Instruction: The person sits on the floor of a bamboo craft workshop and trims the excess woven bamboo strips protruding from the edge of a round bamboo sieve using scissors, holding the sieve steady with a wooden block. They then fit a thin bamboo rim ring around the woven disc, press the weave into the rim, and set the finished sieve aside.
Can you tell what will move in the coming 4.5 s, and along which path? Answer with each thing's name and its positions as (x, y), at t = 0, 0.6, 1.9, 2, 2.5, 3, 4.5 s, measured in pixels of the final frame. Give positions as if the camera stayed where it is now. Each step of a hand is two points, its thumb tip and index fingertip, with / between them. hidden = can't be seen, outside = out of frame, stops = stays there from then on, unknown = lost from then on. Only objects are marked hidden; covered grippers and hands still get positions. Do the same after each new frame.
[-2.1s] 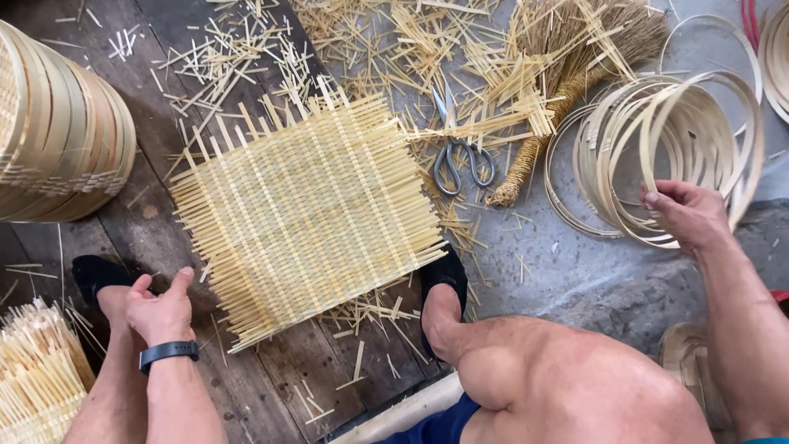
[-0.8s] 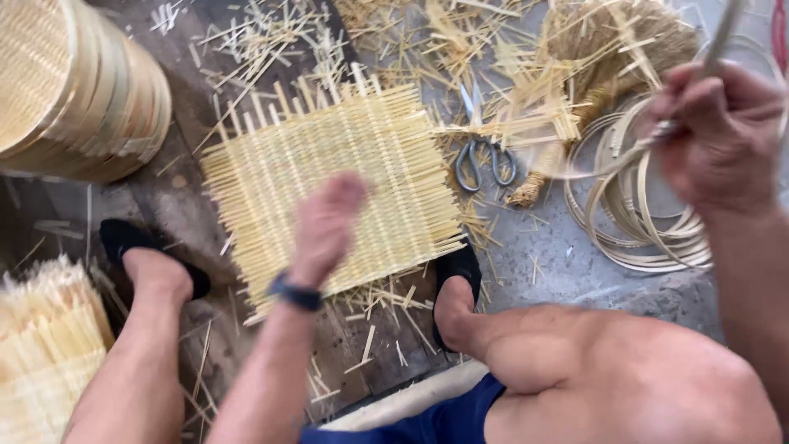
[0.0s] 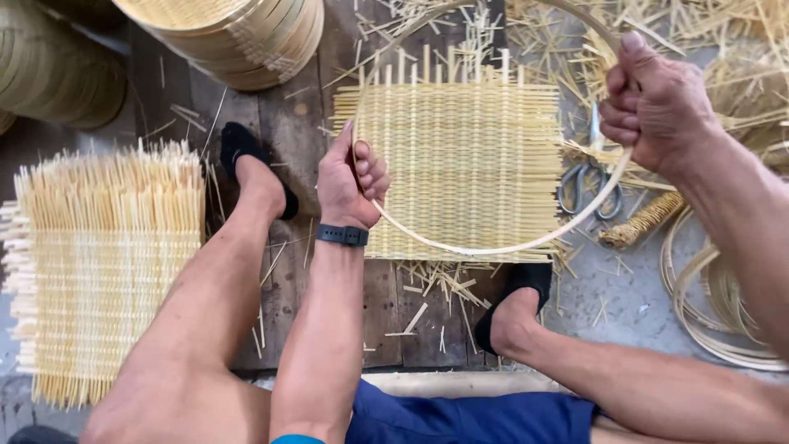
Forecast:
thin bamboo rim ring: (491, 121) (441, 160) (450, 166) (447, 167) (445, 174) (454, 166) (447, 175)
left hand: (340, 120)/(360, 148) (357, 164)/(352, 158) (368, 174)/(360, 167) (366, 177)/(359, 170) (381, 140)/(371, 134) (425, 79)/(426, 75) (427, 92)/(415, 109)
right hand: (632, 36)/(611, 85) (526, 155)/(524, 125) (522, 150)/(532, 140) (523, 151)/(532, 141) (468, 203)/(475, 166) (412, 239)/(412, 187) (459, 98)/(457, 97)

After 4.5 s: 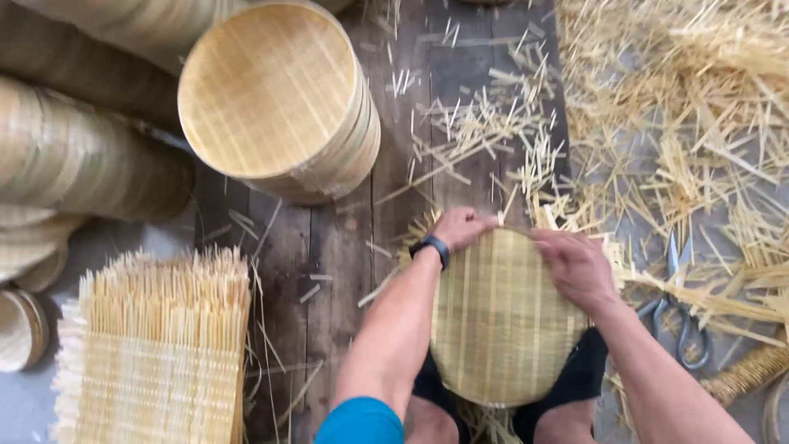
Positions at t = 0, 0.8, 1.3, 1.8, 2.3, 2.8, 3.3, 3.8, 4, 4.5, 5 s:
thin bamboo rim ring: (510, 316) (484, 312) (488, 283) (499, 292) (505, 327) (490, 314) (506, 326) (498, 319) (491, 297) (494, 304) (499, 308)
woven bamboo mat: (510, 313) (484, 312) (488, 283) (499, 292) (508, 324) (490, 314) (506, 326) (498, 319) (491, 299) (493, 306) (498, 311)
round wooden mold with two handles: hidden hidden hidden hidden (502, 325) (489, 311) (505, 325) (498, 317) (491, 297) (494, 303) (499, 308)
metal scissors: (673, 302) (673, 302) (673, 302) (673, 302) (673, 302) (673, 302) (673, 302) (668, 304) (708, 344) (740, 333) (597, 312)
left hand: (496, 223)/(480, 233) (428, 235)/(422, 251) (368, 267)/(365, 263) (394, 259)/(409, 276) (393, 276)/(413, 275) (493, 323)/(441, 296) (485, 325)/(478, 287) (536, 318)/(490, 270) (526, 311)/(503, 263) (530, 316)/(511, 268) (541, 321)/(510, 272)
right hand: (533, 244)/(530, 239) (546, 248)/(540, 251) (726, 350)/(729, 330) (590, 294)/(592, 298) (628, 325)/(602, 319) (500, 308)/(482, 261) (537, 333)/(545, 297) (653, 335)/(667, 330) (704, 372)/(705, 373) (698, 334)/(710, 348) (618, 340)/(632, 334)

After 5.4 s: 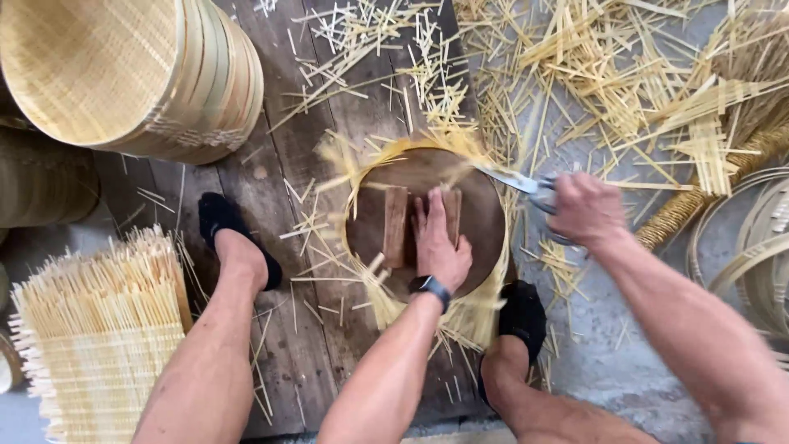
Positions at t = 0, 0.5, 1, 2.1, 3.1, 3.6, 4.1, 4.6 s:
thin bamboo rim ring: (427, 226) (428, 217) (434, 230) (435, 227) (441, 229) (436, 232) (422, 228) (419, 209)
woven bamboo mat: (427, 228) (428, 219) (434, 230) (434, 227) (438, 229) (436, 230) (422, 225) (419, 209)
round wooden mold with two handles: (427, 226) (428, 217) (434, 230) (435, 227) (440, 229) (436, 232) (421, 228) (419, 209)
metal scissors: (535, 191) (541, 183) (529, 183) (537, 186) (516, 180) (528, 187) (520, 181) (533, 177)
left hand: (461, 233)/(427, 184) (450, 254)/(452, 197) (438, 265)/(466, 214) (458, 273)/(438, 259) (479, 251)/(429, 195) (460, 274)/(445, 198) (434, 273)/(451, 214) (402, 249)/(449, 205)
right hand: (553, 194)/(564, 189) (559, 203)/(572, 189) (539, 194)/(558, 178) (554, 203)/(565, 197) (537, 196)/(552, 174) (556, 200)/(562, 186) (542, 199)/(555, 185) (560, 190)/(572, 186)

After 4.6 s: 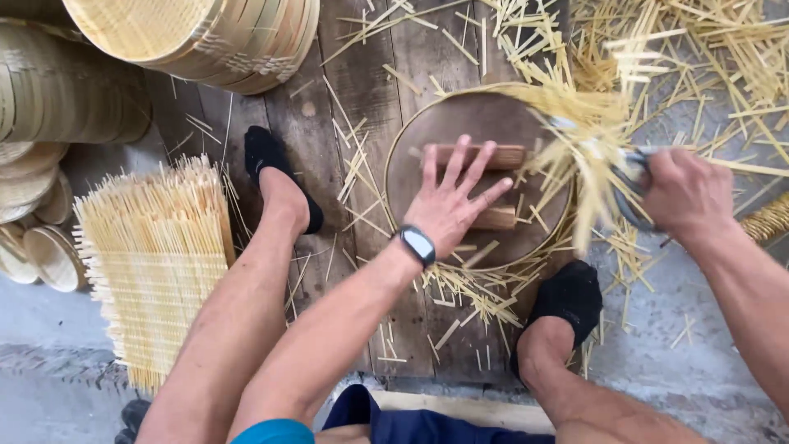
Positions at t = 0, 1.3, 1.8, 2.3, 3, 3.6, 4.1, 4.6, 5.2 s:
thin bamboo rim ring: (478, 181) (467, 184) (451, 187) (458, 183) (470, 198) (466, 212) (475, 209) (478, 195) (557, 251)
woven bamboo mat: (478, 181) (467, 184) hidden hidden hidden hidden hidden hidden (557, 183)
round wooden mold with two handles: (478, 181) (467, 184) (451, 187) (458, 185) (471, 199) (466, 212) (475, 209) (478, 195) (559, 287)
metal scissors: (610, 160) (601, 139) (687, 138) (693, 150) stops
left hand: (453, 221)/(513, 181) (465, 237)/(456, 209) (440, 184)/(438, 179) (506, 116)/(500, 105) (505, 114)/(500, 113) (398, 172)/(387, 168) (412, 258)/(418, 255) (442, 262)/(447, 256) (484, 272)/(470, 222)
right hand: (641, 179)/(657, 175) (637, 153)/(633, 135) (668, 187)/(700, 169) (552, 173)/(567, 160) (558, 177)/(569, 175) (543, 234)/(562, 238) (550, 241)/(550, 244) (550, 245)/(549, 242) (531, 229)/(541, 196)

